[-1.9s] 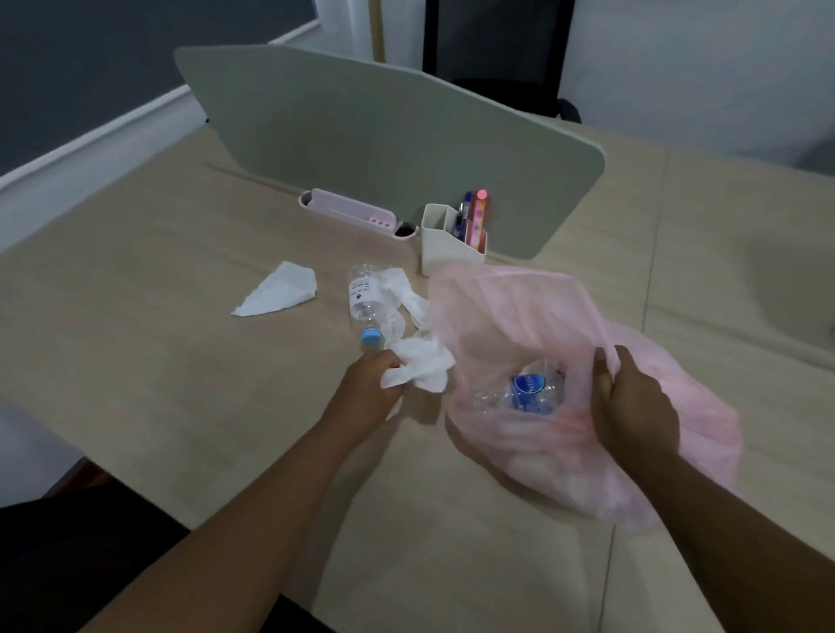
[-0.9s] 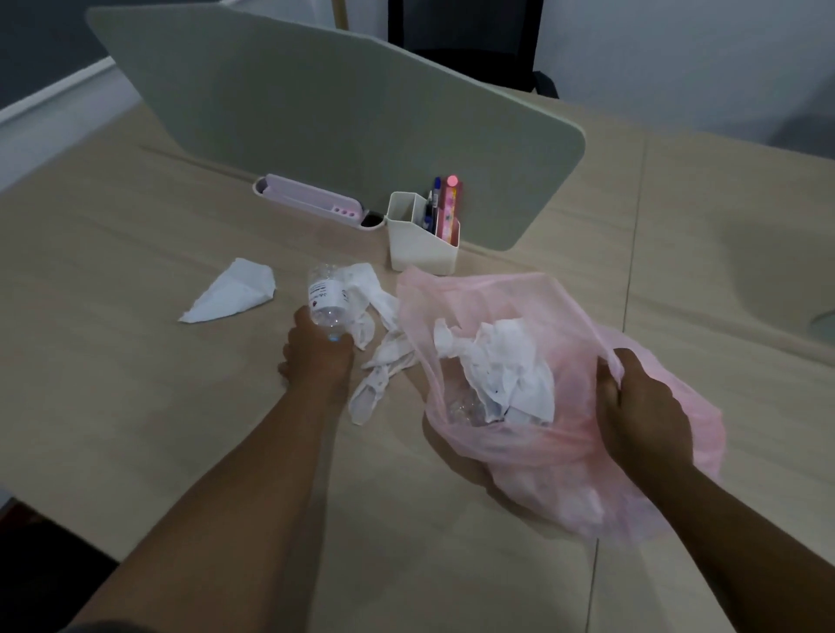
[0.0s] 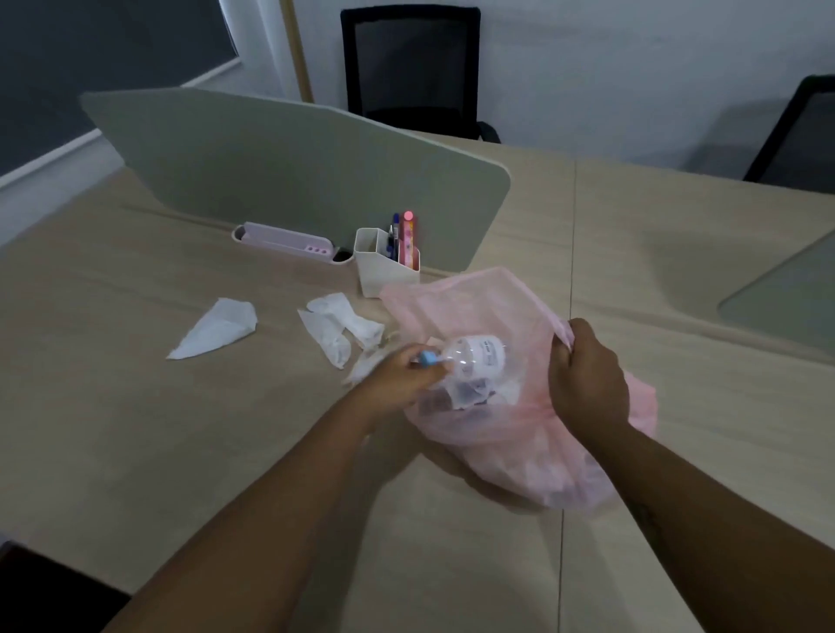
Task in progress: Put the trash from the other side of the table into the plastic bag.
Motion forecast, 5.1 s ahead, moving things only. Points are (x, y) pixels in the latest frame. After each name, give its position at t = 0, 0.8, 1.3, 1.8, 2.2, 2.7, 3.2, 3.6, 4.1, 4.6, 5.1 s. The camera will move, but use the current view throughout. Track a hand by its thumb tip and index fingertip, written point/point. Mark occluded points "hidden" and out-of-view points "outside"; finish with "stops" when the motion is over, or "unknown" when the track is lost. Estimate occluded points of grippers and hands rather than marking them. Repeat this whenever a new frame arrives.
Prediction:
pink plastic bag: (511, 392) (522, 414) (513, 400) (508, 403) (519, 429) (510, 406) (520, 396) (508, 283) (441, 253) (389, 342) (395, 399)
bunch of white tissue strips: (342, 329) (340, 322) (415, 309) (442, 360) (442, 360) (442, 360) hidden hidden hidden hidden hidden
triangular white tissue: (218, 328) (218, 328) (218, 328) (218, 328) (223, 319) (408, 296) (470, 327) hidden hidden hidden hidden
left hand: (455, 362)/(441, 354) (385, 360)/(366, 337) (426, 312)/(414, 301) (357, 297)/(349, 316) (265, 329)/(228, 308) (408, 313)/(399, 305) (405, 282)/(396, 282) (380, 173)/(386, 179) (331, 157)/(340, 180) (240, 331)/(219, 376) outside
right hand: (559, 334)/(558, 344) (526, 333)/(531, 334) (536, 324)/(535, 336) (519, 334)/(518, 331) (464, 315)/(465, 305) (510, 296)/(508, 289) (626, 310)/(608, 293) (725, 221)/(699, 217) (720, 209)/(688, 220) (651, 212)/(614, 218) (336, 624)/(303, 561)

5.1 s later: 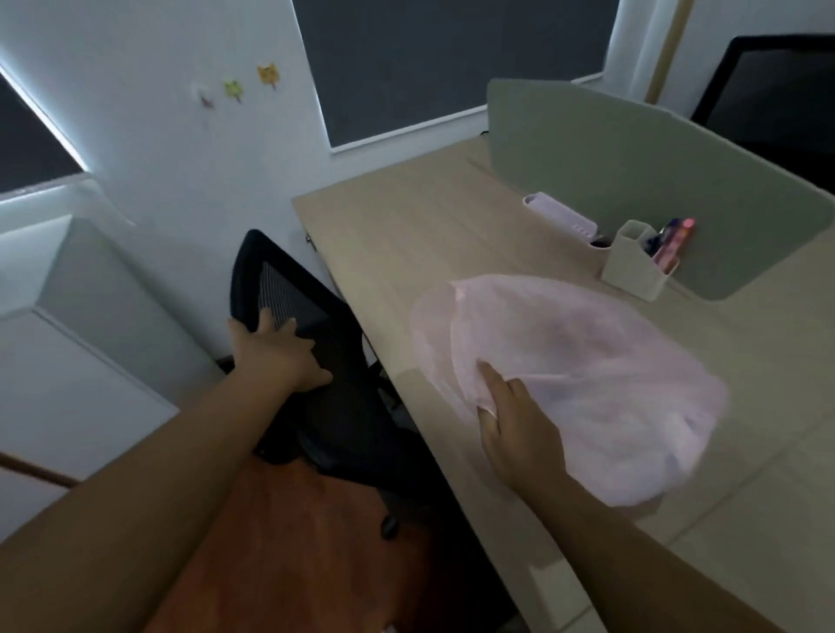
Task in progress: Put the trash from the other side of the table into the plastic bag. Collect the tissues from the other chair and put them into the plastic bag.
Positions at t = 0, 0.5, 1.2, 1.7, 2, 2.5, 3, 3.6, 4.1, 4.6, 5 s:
black mesh office chair: (320, 378) (292, 398) (276, 397) (285, 385) stops
bunch of crumpled tissue scraps: hidden (341, 390) (341, 390) (341, 390) (341, 390) (352, 387) (353, 410) (364, 434) (358, 383) (361, 388) (357, 396)
left hand: (335, 375)/(310, 337) (273, 356)/(267, 319) (226, 349)/(232, 303) (342, 453)/(327, 400) (376, 437)/(361, 388) (383, 426)/(374, 379) (367, 413)/(371, 406) (374, 457)/(382, 448) (369, 403)/(371, 385) (374, 403)/(374, 382) (363, 400)/(365, 394)
right hand: (485, 398)/(485, 360) (440, 430)/(444, 402) (400, 392)/(416, 362) (390, 410)/(404, 369) (389, 391)/(400, 350) (385, 374)/(400, 340) stops

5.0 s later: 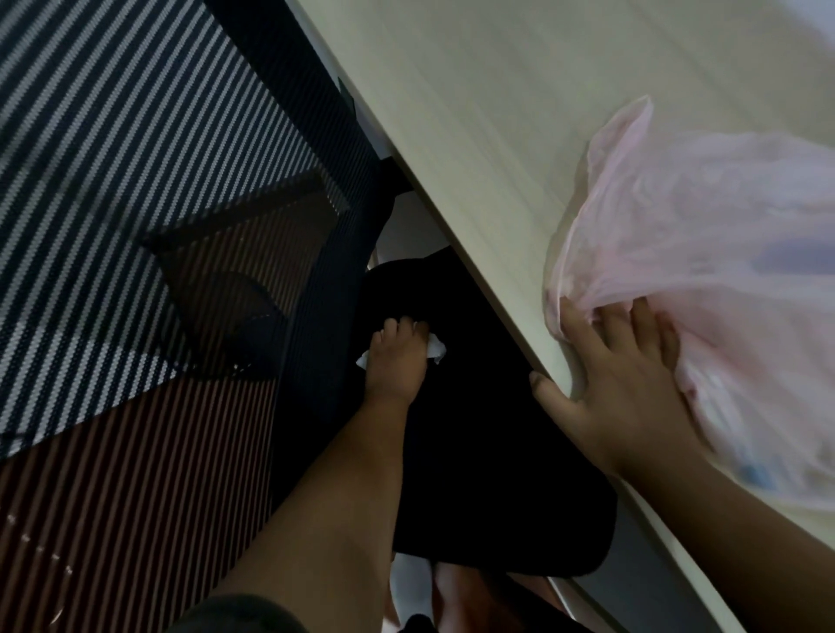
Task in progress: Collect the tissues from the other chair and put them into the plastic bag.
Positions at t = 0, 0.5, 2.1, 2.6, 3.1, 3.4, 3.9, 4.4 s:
pink plastic bag: (718, 294) (718, 294) (663, 326) (675, 326) (687, 326) (661, 319) (643, 323) (661, 359)
black mesh office chair: (300, 359) (300, 359) (300, 359) (296, 419) (317, 415) (362, 414) (457, 434) (330, 136)
bunch of crumpled tissue scraps: (411, 347) (421, 393) (808, 396) (753, 411) stops
left hand: (418, 351)/(418, 339) (426, 415)/(423, 391) outside outside unknown
right hand: (536, 376)/(562, 302) (553, 367)/(561, 323) unknown

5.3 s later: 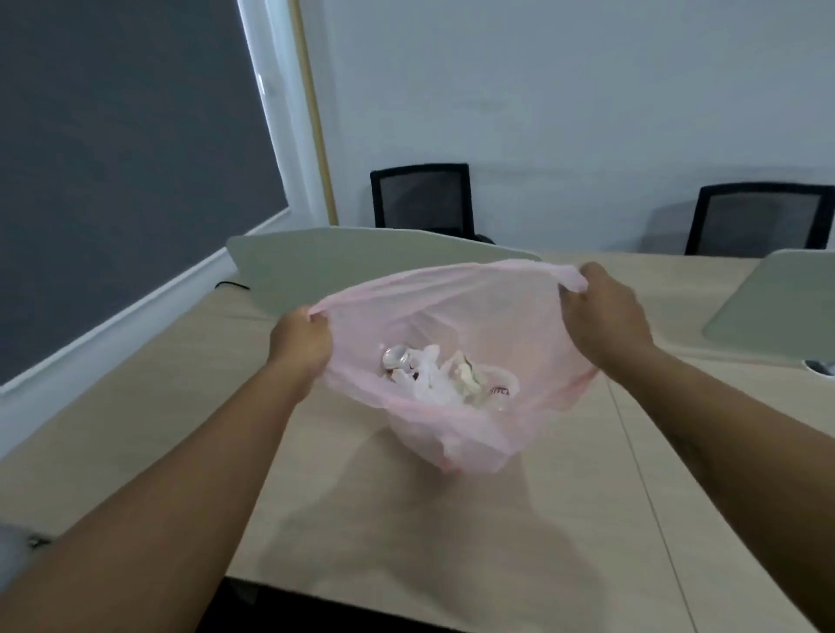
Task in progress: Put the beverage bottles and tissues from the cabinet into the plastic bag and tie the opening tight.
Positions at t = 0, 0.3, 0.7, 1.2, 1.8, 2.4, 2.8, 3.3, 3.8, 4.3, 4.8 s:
pink plastic bag: (457, 359) (365, 335) outside hidden hidden hidden hidden hidden hidden hidden hidden
left hand: (312, 308)/(322, 317) (116, 223)/(139, 241) unknown
right hand: (570, 286)/(571, 299) (496, 222)/(490, 235) (53, 132)/(70, 164) unknown

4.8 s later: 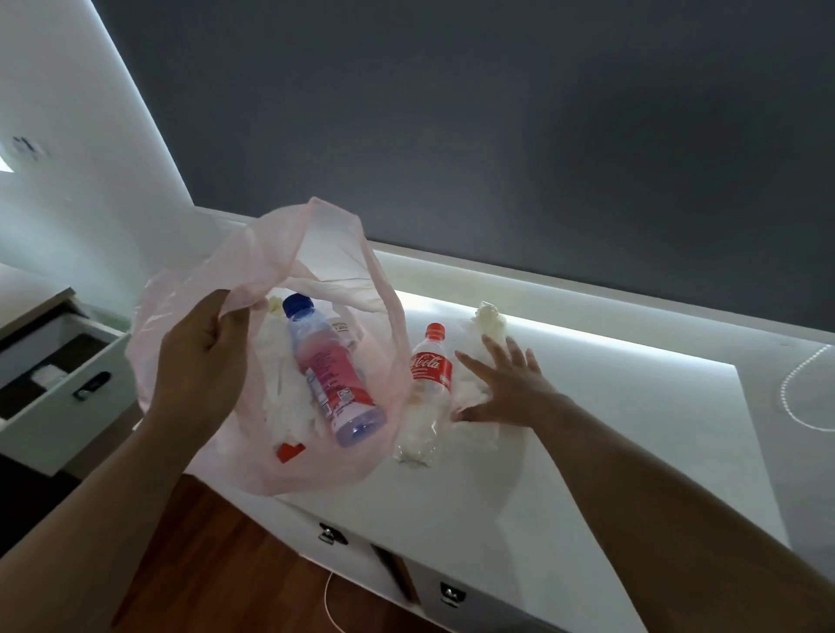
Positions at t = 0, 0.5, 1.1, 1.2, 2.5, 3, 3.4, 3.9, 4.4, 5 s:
pink plastic bag: (280, 359) (288, 346) (267, 357) (251, 354) (256, 363) (234, 349) (214, 341) (322, 316) (462, 287) (452, 297)
wad of white tissues: (480, 372) (492, 327) (385, 322) (297, 358) (264, 349) hidden hidden hidden hidden hidden
empty Coca-Cola bottle: (425, 395) (425, 395) (425, 395) (425, 395) (434, 399) (286, 337) (547, 464) stops
left hand: (235, 293)/(260, 307) (249, 291)/(272, 304) (214, 259)/(235, 268) (192, 253)/(216, 267) (192, 260)/(215, 272) (126, 213)/(163, 238) (76, 209)/(115, 237) (142, 146)/(152, 157) (291, 129)/(314, 131) (355, 155)/(382, 164)
right hand: (452, 409)/(459, 352) (461, 349)/(462, 316) (344, 334)/(353, 301) (279, 333)/(285, 302) (409, 396)/(453, 382) (268, 380)/(302, 317) (352, 342)/(417, 309) (539, 248)/(517, 253) (637, 152)/(610, 160) (680, 173)/(649, 187)

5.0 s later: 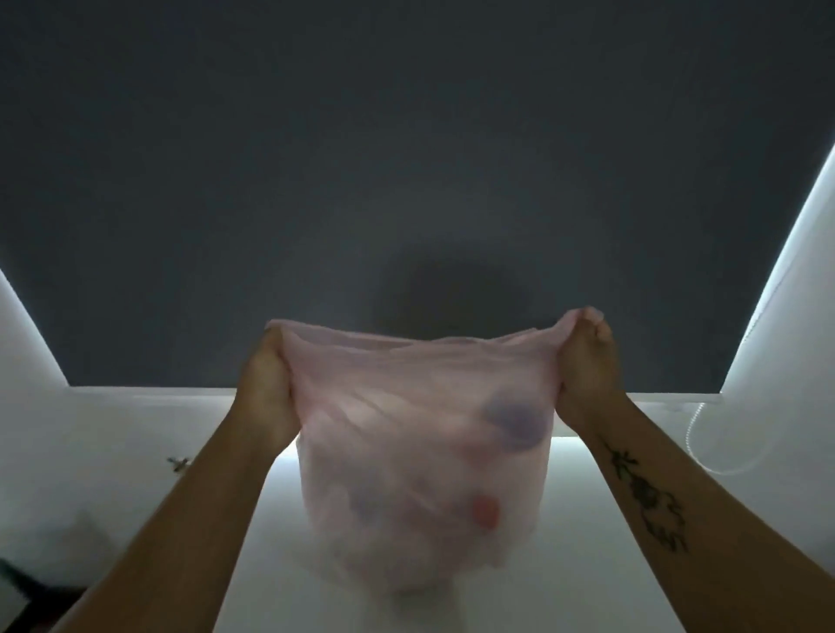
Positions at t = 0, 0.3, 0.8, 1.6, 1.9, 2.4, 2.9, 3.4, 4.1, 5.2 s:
pink plastic bag: (420, 450) (441, 447) (540, 462) (515, 504) (537, 499) (551, 507) (515, 504) (539, 498) (539, 489) (533, 486)
left hand: (298, 330)/(326, 332) (334, 334)/(353, 325) (426, 310)/(451, 308) (451, 395)/(472, 403) (436, 355)/(469, 367) (462, 390)/(496, 410) (463, 374)/(486, 392) (486, 364)/(493, 367) (529, 372)/(537, 383) (495, 351)/(501, 371)
right hand: (576, 311)/(556, 321) (580, 314)/(557, 318) (622, 320)/(600, 320) (605, 395)/(592, 406) (610, 396)/(605, 402) (612, 393)/(587, 411) (594, 383)/(568, 394) (596, 362)/(575, 366) (552, 370)/(550, 377) (583, 359)/(568, 368)

